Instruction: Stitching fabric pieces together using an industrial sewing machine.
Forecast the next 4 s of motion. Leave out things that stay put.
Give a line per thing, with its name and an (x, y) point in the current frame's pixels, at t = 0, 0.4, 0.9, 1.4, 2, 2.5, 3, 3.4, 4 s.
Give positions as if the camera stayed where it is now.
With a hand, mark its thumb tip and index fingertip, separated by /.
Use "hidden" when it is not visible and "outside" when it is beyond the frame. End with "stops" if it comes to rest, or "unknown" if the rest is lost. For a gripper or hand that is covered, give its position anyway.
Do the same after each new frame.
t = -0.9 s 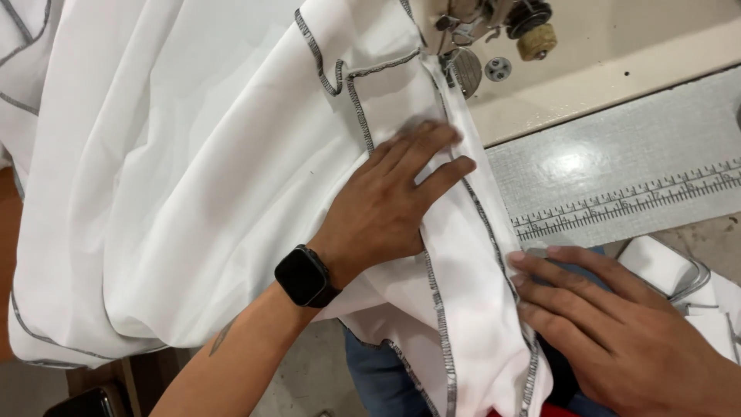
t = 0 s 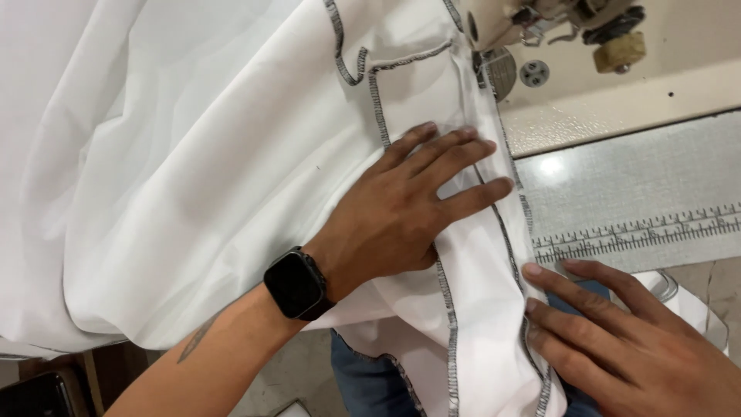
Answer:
white garment with dark stitched edges: (278, 174) (275, 174) (274, 159) (283, 182) (277, 185) (279, 181) (277, 174) (281, 169) (274, 171)
left hand: (435, 235)/(509, 184) (426, 228)/(502, 184) (424, 210)/(515, 168) (460, 265)/(514, 186) (449, 250)/(508, 204) (444, 244)/(497, 198) (448, 218)/(501, 180) (456, 235)/(522, 194) (455, 211)/(520, 184)
right hand: (558, 374)/(540, 333) (555, 359)/(541, 331) (578, 345)/(552, 299) (586, 343)/(555, 299) (586, 328)/(542, 293) (553, 314)/(537, 283) (563, 300)/(550, 272) (572, 293)/(540, 247) (582, 279)/(545, 233)

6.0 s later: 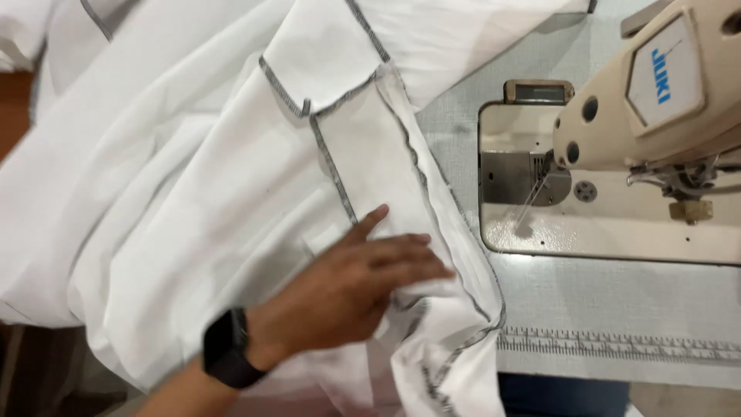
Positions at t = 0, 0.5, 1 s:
white garment with dark stitched edges: (237, 203) (261, 220) (263, 230)
left hand: (387, 282)/(449, 278) (465, 283)/(468, 256) (460, 289)/(458, 269)

